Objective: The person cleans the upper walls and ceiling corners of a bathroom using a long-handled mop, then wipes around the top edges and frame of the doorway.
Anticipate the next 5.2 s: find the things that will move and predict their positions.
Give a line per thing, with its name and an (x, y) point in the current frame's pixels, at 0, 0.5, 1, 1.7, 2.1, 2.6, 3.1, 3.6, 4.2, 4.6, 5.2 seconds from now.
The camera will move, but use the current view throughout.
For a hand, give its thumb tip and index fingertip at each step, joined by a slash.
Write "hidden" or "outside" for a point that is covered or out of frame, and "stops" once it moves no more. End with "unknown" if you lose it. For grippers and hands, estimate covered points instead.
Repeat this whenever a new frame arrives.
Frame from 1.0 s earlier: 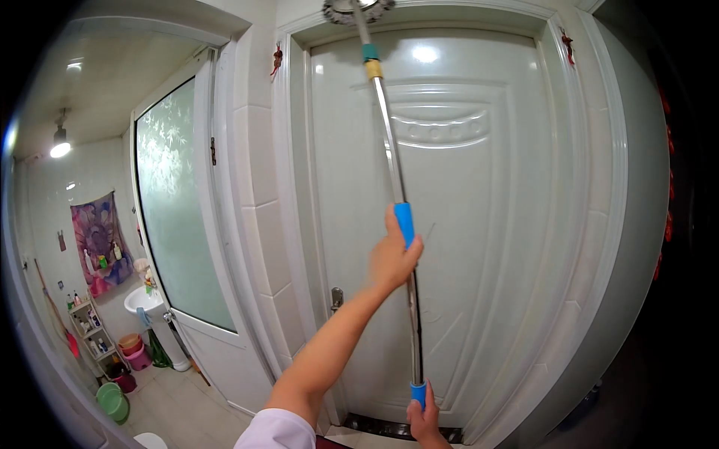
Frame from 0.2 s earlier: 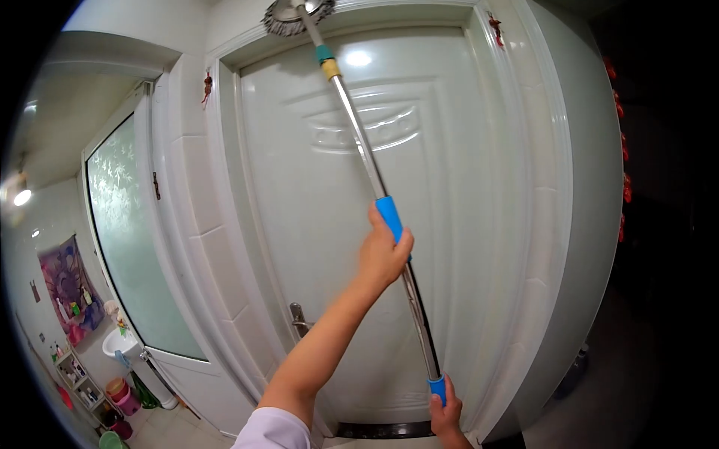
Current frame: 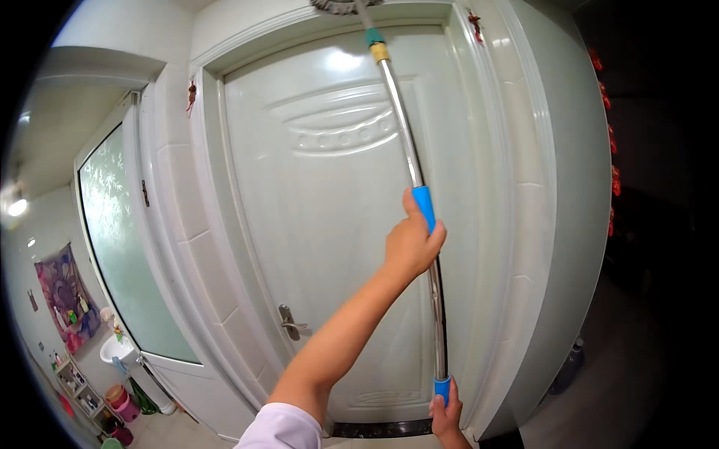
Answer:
long-handled mop with blue grips: (422, 200) (479, 173) (394, 191) (260, 181) (338, 195) (452, 195) (402, 162) (352, 174) (497, 169) (477, 194) (378, 214)
left hand: (437, 223)/(401, 194) (488, 200)/(457, 163) (404, 217)/(375, 181) (275, 192)/(254, 177) (350, 211)/(320, 190) (460, 219)/(430, 187) (412, 186)/(380, 155) (368, 192)/(336, 170) (508, 198)/(477, 171) (490, 223)/(463, 188) (397, 240)/(367, 210)
right hand: (436, 395)/(446, 377) (451, 385)/(451, 370) (390, 395)/(391, 378) (342, 363)/(353, 344) (395, 382)/(405, 366) (434, 384)/(437, 371) (396, 370)/(393, 358) (401, 371)/(404, 357) (472, 396)/(475, 381) (445, 409)/(450, 390) (416, 419)/(421, 399)

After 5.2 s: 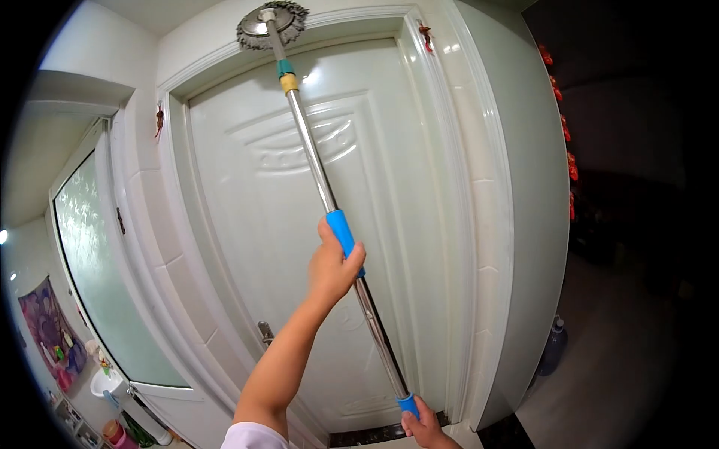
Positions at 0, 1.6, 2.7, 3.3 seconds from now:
long-handled mop with blue grips: (339, 223) (323, 324) (127, 213) (111, 233)
left hand: (358, 244)/(329, 220) (334, 336)/(297, 315) (149, 256)/(115, 221) (136, 274)/(98, 238)
right hand: (403, 411)/(405, 391) (408, 444)/(410, 430) (249, 432)/(241, 386) (247, 436)/(238, 395)

